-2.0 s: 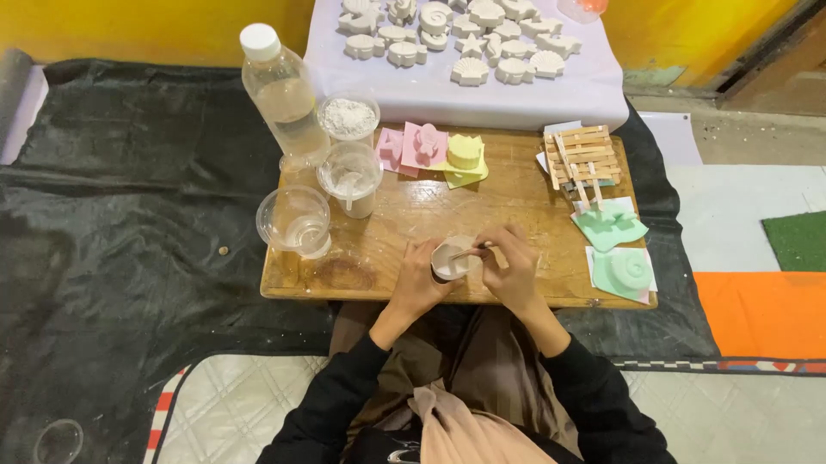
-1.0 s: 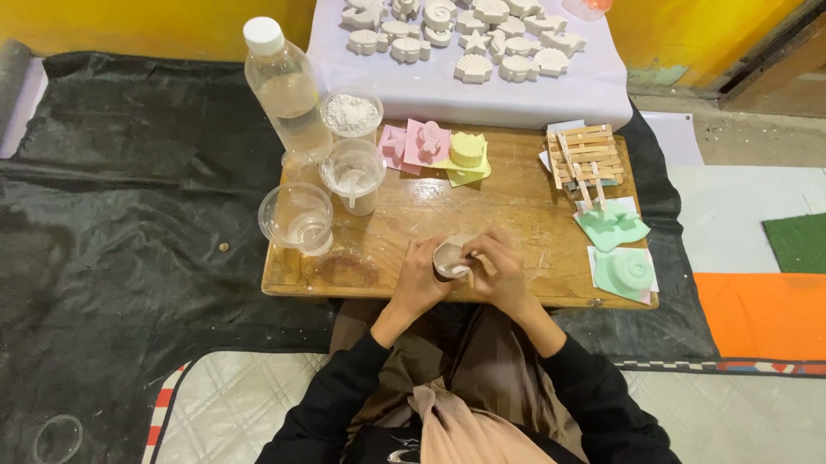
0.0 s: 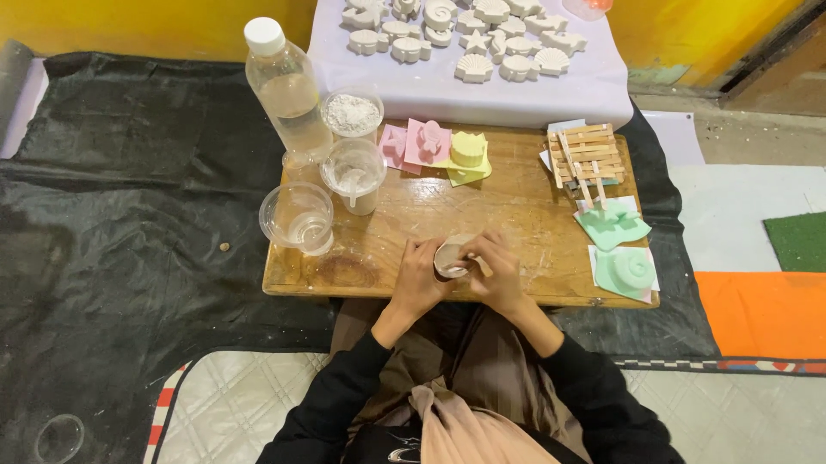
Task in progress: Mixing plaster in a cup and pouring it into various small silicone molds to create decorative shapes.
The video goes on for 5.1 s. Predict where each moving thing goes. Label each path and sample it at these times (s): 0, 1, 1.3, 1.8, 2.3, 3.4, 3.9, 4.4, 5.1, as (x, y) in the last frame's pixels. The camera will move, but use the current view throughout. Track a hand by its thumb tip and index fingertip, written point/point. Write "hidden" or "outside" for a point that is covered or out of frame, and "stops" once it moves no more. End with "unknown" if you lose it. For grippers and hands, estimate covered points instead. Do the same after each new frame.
wooden stirring stick with dark tip: (465, 260) (477, 254) (465, 245) (476, 248) (459, 256) (479, 254) (476, 264) (469, 255) (469, 257)
left hand: (458, 283)/(449, 246) (463, 279)/(451, 246) (466, 281)/(453, 247) (464, 278)/(451, 246) (467, 282)/(455, 249) (471, 288)/(452, 251) (469, 292)/(452, 252) (475, 288)/(456, 252) (475, 287)/(454, 252)
right hand: (455, 255)/(460, 261) (471, 248)/(475, 257) (457, 236)/(459, 244) (473, 242)/(478, 251) (449, 249)/(455, 258) (473, 243)/(478, 250) (466, 258)/(471, 266) (460, 248)/(466, 254) (461, 253)/(466, 257)

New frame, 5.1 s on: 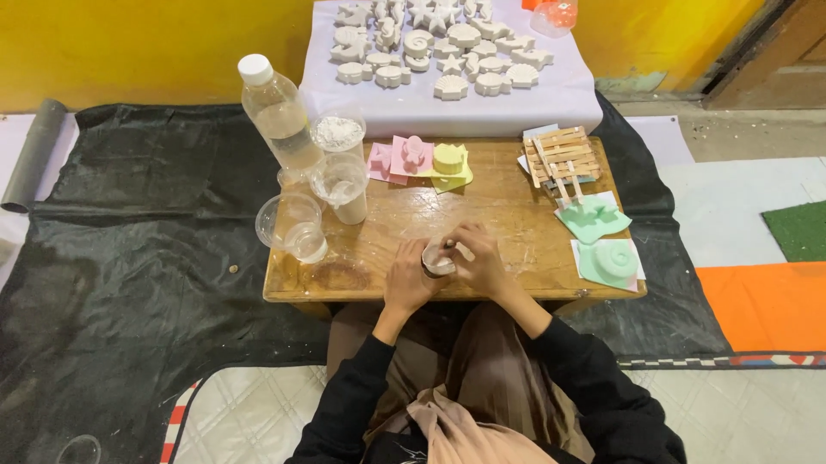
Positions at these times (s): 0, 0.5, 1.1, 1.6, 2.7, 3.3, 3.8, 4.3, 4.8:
right hand: (438, 246)/(443, 249) (448, 229)/(449, 235) (459, 248)/(455, 252) (438, 241)/(435, 247) (444, 249)/(444, 251) (433, 239)/(433, 245) (453, 232)/(451, 237) (451, 245)/(448, 249) (433, 245)/(433, 249)

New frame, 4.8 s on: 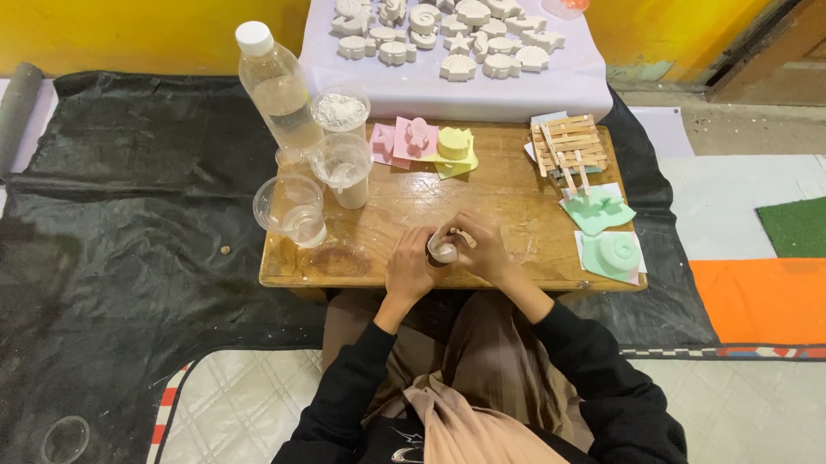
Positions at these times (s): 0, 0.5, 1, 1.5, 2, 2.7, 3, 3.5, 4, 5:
wooden stirring stick with dark tip: (448, 237) (456, 226) (466, 231) (458, 239) (446, 233) (447, 237) (463, 232) (453, 239) stops
right hand: (440, 233)/(440, 238) (451, 219)/(448, 223) (463, 224)/(462, 229) (451, 238)/(451, 241) (438, 230)/(439, 233) (439, 233)/(441, 239) (459, 226)/(459, 232) (444, 238)/(447, 242) stops

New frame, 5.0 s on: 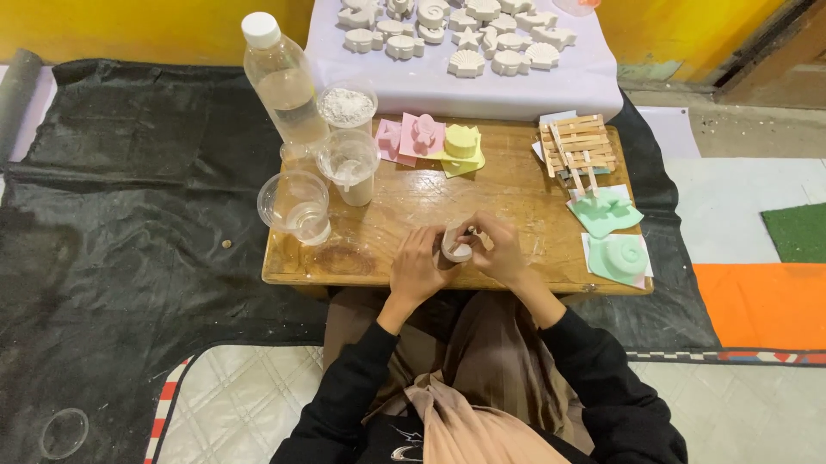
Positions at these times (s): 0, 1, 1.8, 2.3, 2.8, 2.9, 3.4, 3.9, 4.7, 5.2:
wooden stirring stick with dark tip: (466, 236) (467, 235) (474, 235) (475, 230) (481, 234) (492, 232) (499, 239) (496, 235) (499, 240) (495, 233)
left hand: (467, 267)/(446, 233) (468, 267)/(449, 235) (466, 268)/(447, 233) (464, 267)/(447, 233) (466, 270)/(447, 231) (470, 270)/(450, 230) (471, 270)/(462, 230) (450, 265)/(451, 229) (471, 261)/(451, 236) (472, 269)/(454, 238)
right hand: (454, 233)/(455, 236) (457, 234)/(463, 236) (462, 232)/(467, 235) (472, 221)/(473, 228) (486, 226)/(486, 232) (501, 223)/(501, 229) stops

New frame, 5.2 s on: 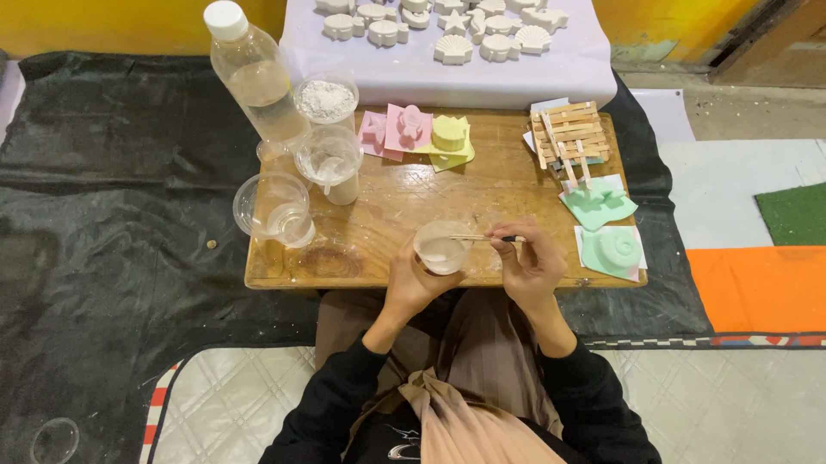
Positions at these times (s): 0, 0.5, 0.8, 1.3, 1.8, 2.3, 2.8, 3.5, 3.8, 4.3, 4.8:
small plastic mixing cup: (441, 247) (438, 246) (408, 238) (368, 231) (359, 230) (362, 230) (365, 229) (367, 233) stops
wooden stirring stick with dark tip: (483, 237) (476, 235) (423, 224) (385, 224) (340, 224) stops
clear plastic spoon: (328, 178) (328, 178) (328, 178) (328, 178) (331, 150) (338, 141) (350, 133) (378, 167) (389, 196) (372, 221) (332, 146)
left hand: (460, 273)/(441, 241) (444, 260)/(428, 229) (417, 254)/(398, 228) (386, 245)/(356, 215) (373, 250)/(343, 220) (374, 248)/(349, 224) (378, 250)/(348, 222) (383, 256)/(350, 223) (391, 258)/(354, 225) stops
right hand: (491, 233)/(494, 236) (483, 226)/(486, 226) (430, 216)/(432, 211) (352, 192)/(346, 164) (336, 136)/(339, 139) (346, 129)/(349, 135) (385, 107)/(383, 114) (412, 135)/(412, 140) (423, 152)/(421, 163) (397, 206)/(394, 217) (391, 118)/(385, 133)

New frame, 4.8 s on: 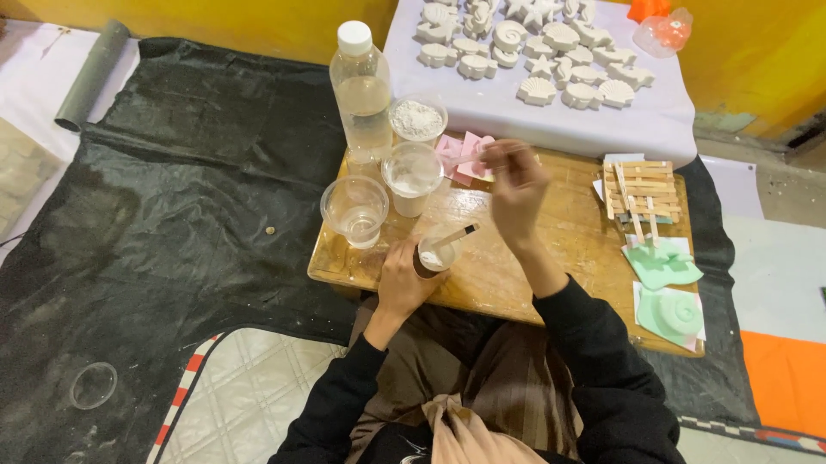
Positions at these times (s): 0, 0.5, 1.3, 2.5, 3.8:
small plastic mixing cup: (436, 251) (440, 256) (490, 273) (493, 271) (485, 275)
wooden stirring stick with dark tip: (453, 237) (453, 237) (526, 279) (527, 274) (511, 268)
clear plastic spoon: (448, 162) (436, 188) stops
left hand: (452, 275)/(423, 240) (451, 276)/(435, 238) (494, 306)/(489, 254) (494, 297)/(488, 260) (501, 300)/(487, 260)
right hand: (494, 146)/(485, 158) (463, 201)/(449, 175) (511, 289)/(511, 281) (517, 264)/(514, 273) (504, 256)/(494, 265)

